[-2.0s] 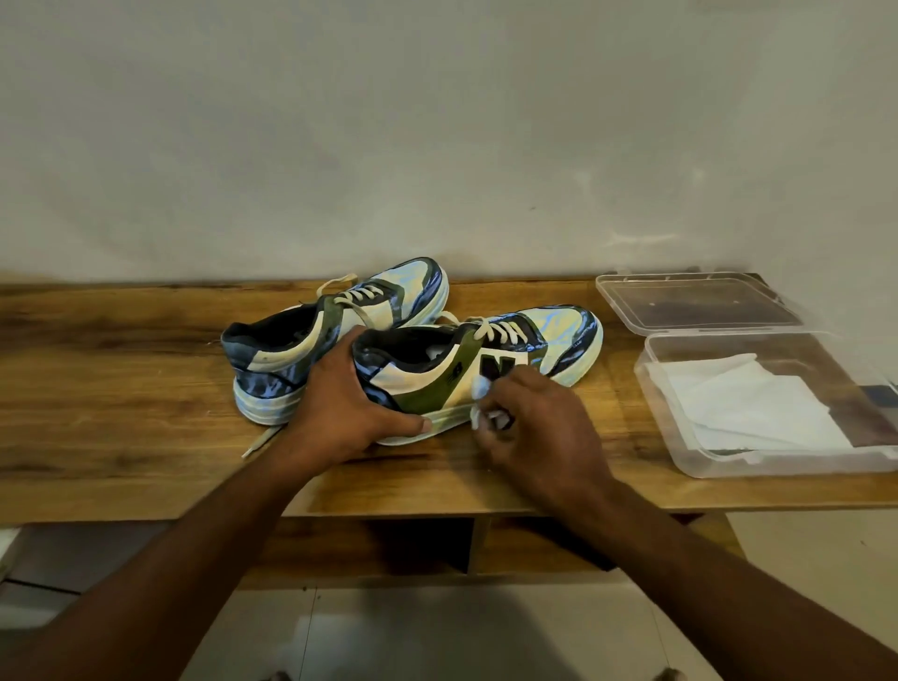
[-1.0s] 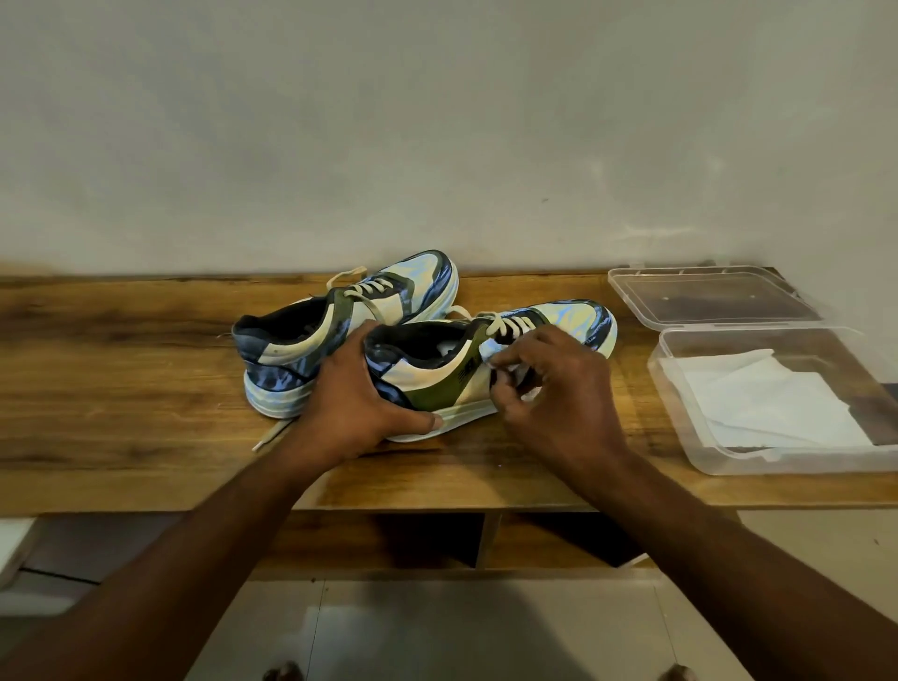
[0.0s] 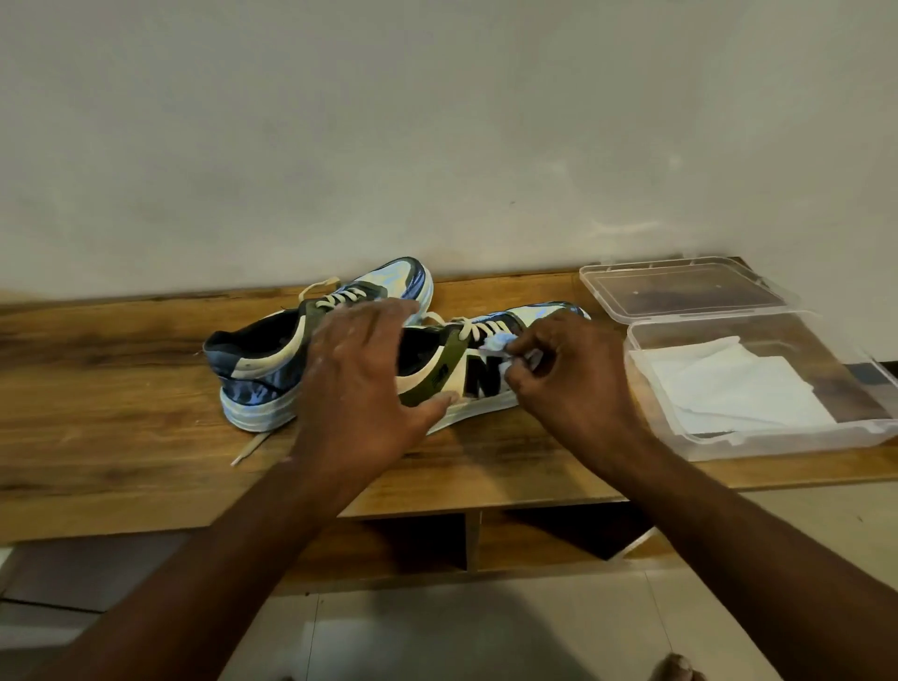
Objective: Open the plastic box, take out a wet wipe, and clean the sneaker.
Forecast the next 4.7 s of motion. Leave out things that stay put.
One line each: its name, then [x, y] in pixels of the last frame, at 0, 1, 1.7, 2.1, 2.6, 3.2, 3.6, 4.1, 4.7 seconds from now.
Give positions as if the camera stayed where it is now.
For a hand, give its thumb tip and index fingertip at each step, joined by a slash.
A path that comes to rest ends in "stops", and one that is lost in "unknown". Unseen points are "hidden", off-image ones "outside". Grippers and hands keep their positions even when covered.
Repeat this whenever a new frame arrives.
crumpled blue-stained wet wipe: [502, 348] [511, 381] [527, 367] [542, 361] [537, 386] [522, 388] [509, 388] [501, 382] [532, 367]
left hand: [460, 397]/[415, 304] [465, 426]/[465, 326] stops
right hand: [514, 364]/[508, 351] [511, 391]/[503, 376] [522, 377]/[517, 361] [536, 369]/[534, 357] [524, 388]/[531, 382] [511, 393]/[517, 387] [502, 390]/[494, 370] [490, 371]/[477, 359] [524, 362]/[522, 359]

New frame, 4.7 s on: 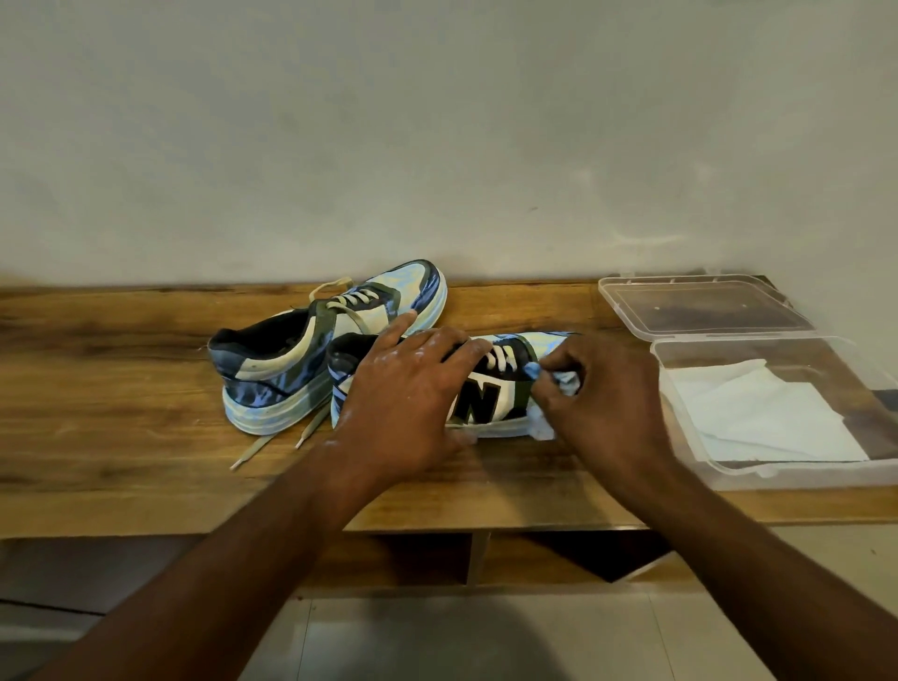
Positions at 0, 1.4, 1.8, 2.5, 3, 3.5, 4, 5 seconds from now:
green, cream and black sneaker with blue smears: [474, 383] [473, 382] [472, 382] [471, 382] [472, 383] [473, 383] [469, 387] [506, 404]
crumpled blue-stained wet wipe: [549, 385] [581, 391] [584, 384] [563, 408] [580, 393] [595, 379] [604, 375] [658, 448]
left hand: [480, 439]/[482, 342] [480, 437]/[480, 341] [479, 436]/[479, 344] [478, 438]/[478, 344] [478, 437]/[476, 343] [479, 438]/[477, 342] [507, 436]/[520, 348] [513, 467]/[561, 402]
right hand: [541, 379]/[539, 376] [570, 384]/[569, 381] [577, 376]/[574, 368] [555, 397]/[554, 395] [575, 378]/[575, 377] [590, 374]/[592, 366] [589, 377]/[592, 364] [623, 439]/[643, 440]

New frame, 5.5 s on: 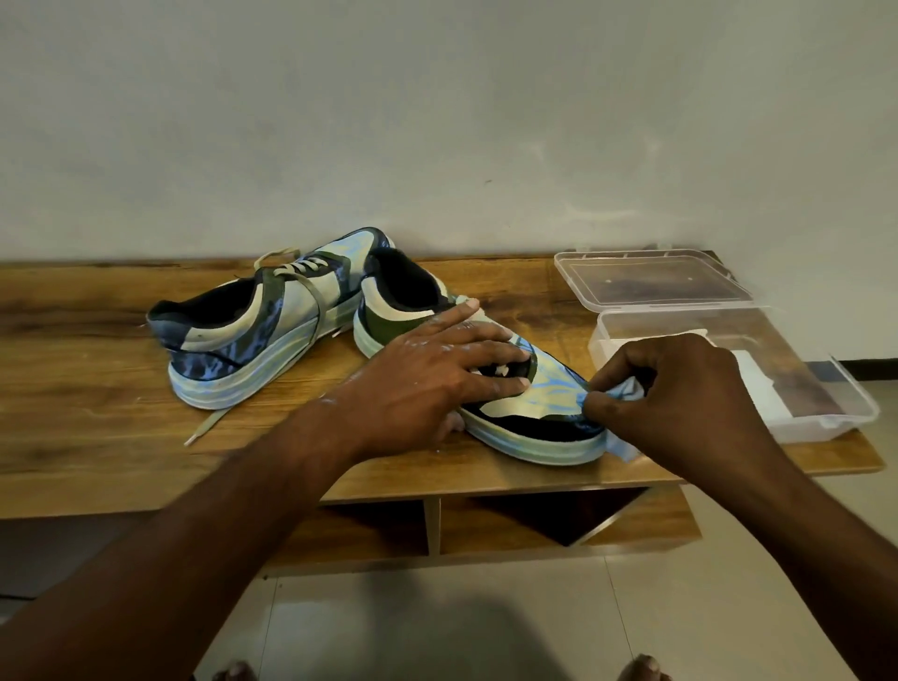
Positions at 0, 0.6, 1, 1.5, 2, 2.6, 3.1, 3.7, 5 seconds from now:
green, cream and black sneaker with blue smears: [480, 365] [480, 355] [480, 351] [483, 336] [484, 335] [480, 333] stops
crumpled blue-stained wet wipe: [616, 411] [574, 405] [559, 384] [541, 383] [534, 386] [519, 367] [507, 375] [528, 377] [523, 382]
left hand: [463, 418]/[524, 371] [451, 393]/[512, 358] [454, 401]/[513, 364] [432, 372]/[490, 336] [539, 445]/[469, 314] [521, 451]/[469, 318] [519, 453]/[487, 325] [522, 448]/[485, 323] [517, 438]/[480, 315]
right hand: [583, 404]/[595, 401] [560, 395]/[553, 385] [549, 393]/[534, 382] [525, 372]/[526, 366] [517, 376]/[512, 370] [499, 368]/[492, 361] [494, 387]/[476, 376] [527, 363]/[512, 359] [509, 378]/[495, 373]

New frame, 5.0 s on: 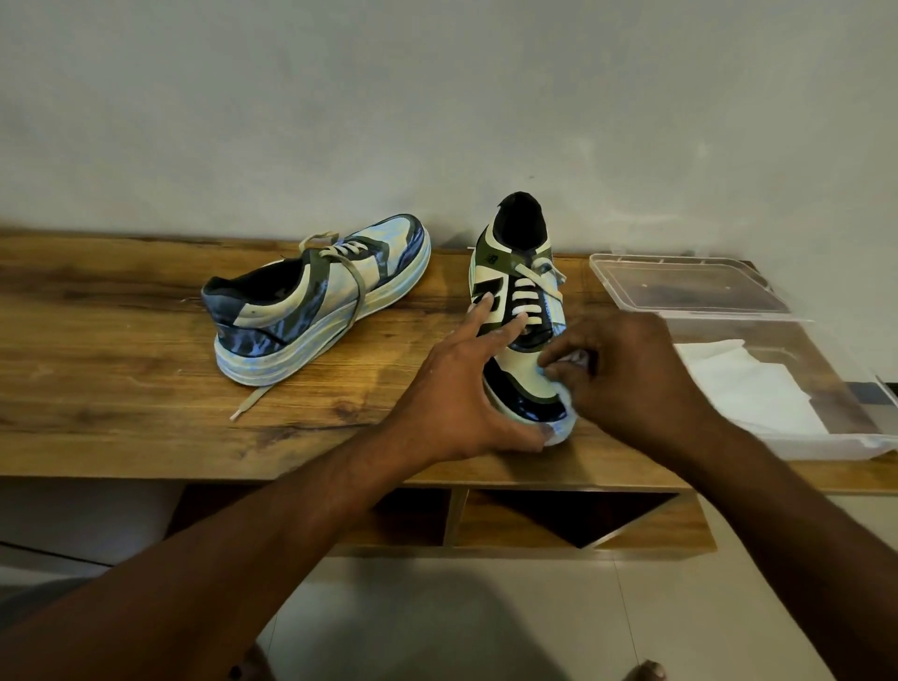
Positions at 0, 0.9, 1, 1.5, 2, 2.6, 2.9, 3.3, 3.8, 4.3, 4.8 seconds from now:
crumpled blue-stained wet wipe: [564, 379] [574, 417] [574, 407] [516, 426] [538, 432] [595, 409] [563, 416] [564, 422] [555, 430] [563, 422] [560, 416]
left hand: [555, 434]/[522, 310] [542, 442]/[524, 311] [541, 441]/[523, 310] [525, 430]/[538, 338] [521, 425]/[538, 335] [534, 449]/[532, 339] [528, 458]/[533, 336] [520, 406]/[511, 340] stops
right hand: [550, 374]/[536, 368] [567, 440]/[545, 436] [566, 428]/[546, 422] [519, 457]/[501, 447] [523, 444]/[512, 435] [590, 393]/[582, 391] [551, 397]/[550, 390] [559, 408]/[568, 402] [554, 419]/[555, 402] [559, 409]/[557, 392] [548, 410]/[547, 394]

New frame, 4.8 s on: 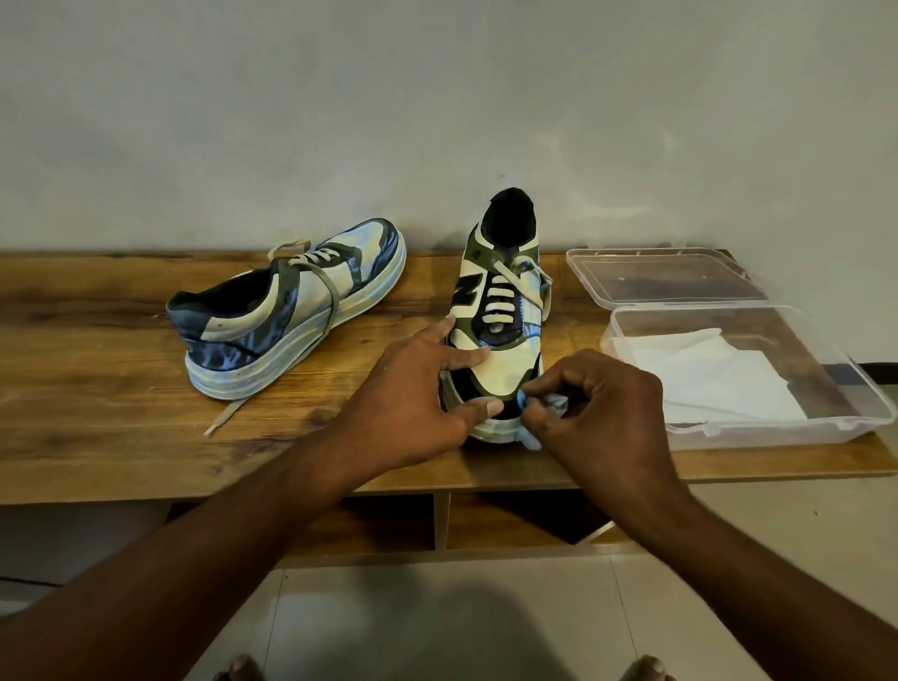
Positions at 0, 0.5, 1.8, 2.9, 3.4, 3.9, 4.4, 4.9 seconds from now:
green, cream and black sneaker with blue smears: [500, 319] [501, 320] [508, 324] [463, 320] stops
crumpled blue-stained wet wipe: [535, 414] [535, 404] [540, 377] [480, 355] [429, 368] [439, 353] [481, 316] [490, 309]
left hand: [499, 403]/[487, 343] [494, 403]/[485, 343] [482, 408]/[463, 329] [437, 399]/[406, 320] [436, 398]/[423, 334] [436, 395]/[418, 332] stops
right hand: [523, 409]/[520, 393] [524, 393]/[522, 376] [545, 362]/[546, 350] [483, 349]/[480, 334] [437, 391]/[422, 370] [448, 372]/[436, 351] [494, 319]/[486, 299] [504, 312]/[496, 294]

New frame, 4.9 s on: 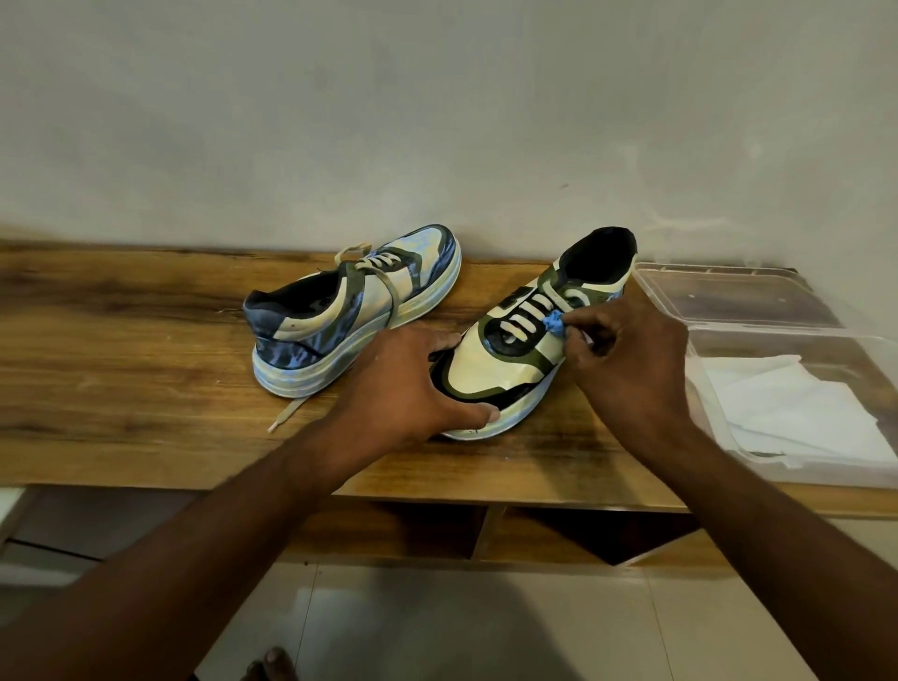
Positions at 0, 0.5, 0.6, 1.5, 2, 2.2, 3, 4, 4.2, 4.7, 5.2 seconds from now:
green, cream and black sneaker with blue smears: [530, 333] [530, 333] [530, 332] [537, 334] [545, 332] [540, 326] [542, 340] [555, 336] [548, 333] [544, 320] [542, 312]
crumpled blue-stained wet wipe: [557, 324] [543, 339] [516, 356] [551, 374] [517, 351] [511, 351] [583, 371] [618, 324] [592, 324] [569, 318] [549, 320]
left hand: [500, 412]/[482, 341] [500, 410]/[480, 336] [500, 410]/[482, 343] [499, 410]/[476, 339] [522, 420]/[495, 342] [528, 422]/[500, 353] [478, 409]/[468, 324] [544, 361]/[498, 340] [535, 350]/[500, 350] [528, 319]/[498, 349] [541, 316]/[487, 326]
right hand: [572, 328]/[565, 308] [554, 349]/[544, 322] [528, 372]/[513, 345] [557, 385]/[554, 373] [528, 361]/[520, 344] [512, 346]/[498, 344] [588, 353]/[582, 352] [635, 328]/[634, 310] [605, 334]/[605, 323] [582, 330]/[574, 313] [550, 336]/[545, 321]

